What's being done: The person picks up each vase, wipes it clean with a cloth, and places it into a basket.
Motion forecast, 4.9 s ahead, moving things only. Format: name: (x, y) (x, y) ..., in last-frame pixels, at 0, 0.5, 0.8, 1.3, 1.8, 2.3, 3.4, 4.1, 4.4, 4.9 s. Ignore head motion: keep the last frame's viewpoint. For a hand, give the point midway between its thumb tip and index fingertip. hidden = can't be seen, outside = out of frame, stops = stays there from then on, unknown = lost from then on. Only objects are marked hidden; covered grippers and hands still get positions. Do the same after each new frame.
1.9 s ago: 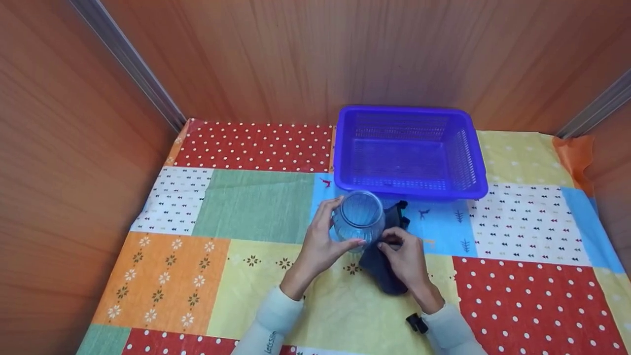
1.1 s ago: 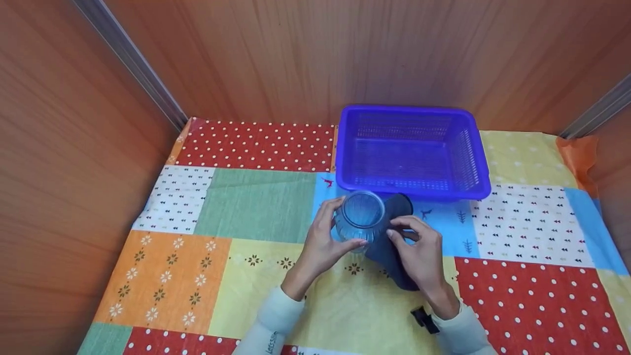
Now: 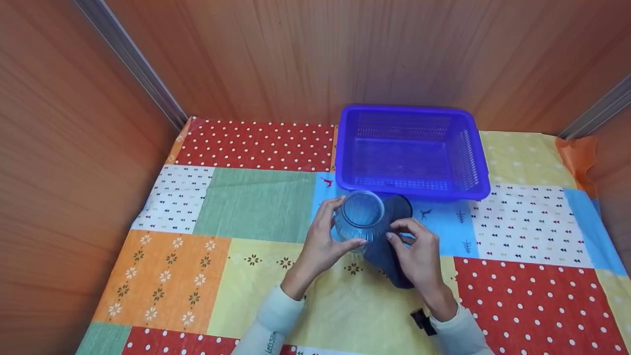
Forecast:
right hand: (384, 230) (380, 238) (377, 241) (375, 243) (380, 237) (384, 226) (385, 233) (375, 243) (374, 242) (384, 233)

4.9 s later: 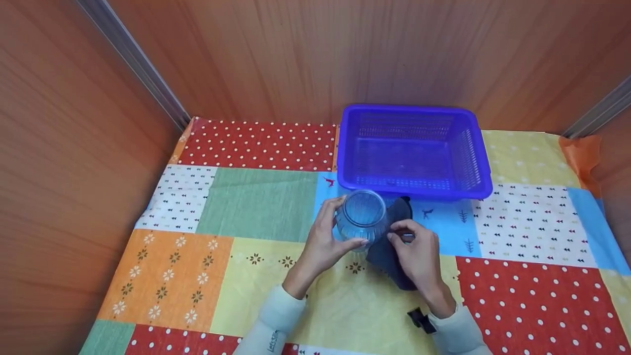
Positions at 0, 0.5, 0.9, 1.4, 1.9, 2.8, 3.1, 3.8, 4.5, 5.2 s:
right hand: (385, 232) (384, 219) (386, 224) (385, 233) (377, 241) (386, 227) (385, 222) (386, 230) (376, 242) (382, 236)

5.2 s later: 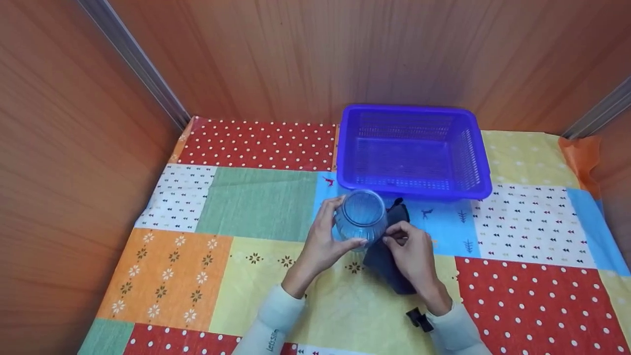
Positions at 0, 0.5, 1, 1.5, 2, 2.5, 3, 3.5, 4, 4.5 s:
dark folded cloth: (388, 249) (389, 241) (390, 241) (387, 251) (385, 253) (387, 250) (390, 243) (390, 239) (395, 240) (398, 240)
right hand: (381, 236) (384, 221) (385, 224) (380, 238) (375, 243) (381, 236) (385, 225) (384, 219) (393, 204) (387, 204)

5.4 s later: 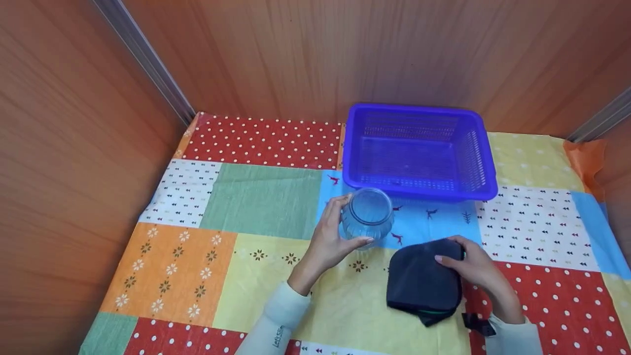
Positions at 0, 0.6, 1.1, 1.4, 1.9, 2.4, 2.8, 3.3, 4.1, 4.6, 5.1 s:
clear ribbed glass vase: (367, 217) (366, 217) (367, 217) (367, 217) (368, 216) (367, 217) (367, 217) (368, 217) (367, 217) (369, 216) (382, 215)
dark folded cloth: (425, 280) (439, 284) (438, 284) (435, 283) (426, 289) (431, 299) stops
left hand: (359, 218) (359, 218) (361, 216) (359, 218) (359, 218) (359, 217) (359, 218) (358, 218) (359, 217) (364, 217) (379, 215)
right hand: (436, 250) (450, 255) (442, 260) (446, 254) (439, 269) (443, 273) (457, 267) (463, 210) (460, 195) stops

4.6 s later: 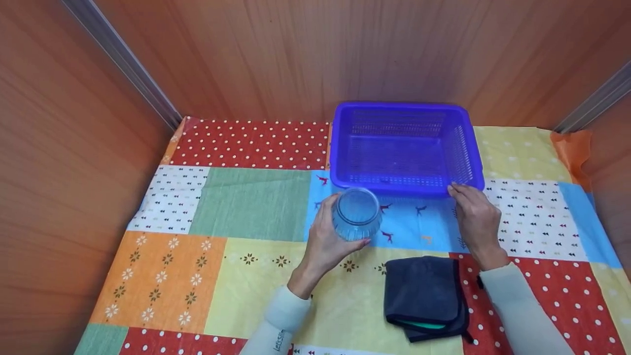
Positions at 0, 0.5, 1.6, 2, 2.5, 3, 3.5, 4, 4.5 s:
clear ribbed glass vase: (356, 216) (368, 214) (390, 140) (392, 141) (385, 149) (385, 155) stops
left hand: (351, 217) (365, 215) (384, 141) (392, 139) (401, 147) (404, 154) (407, 159) (404, 154) (408, 160)

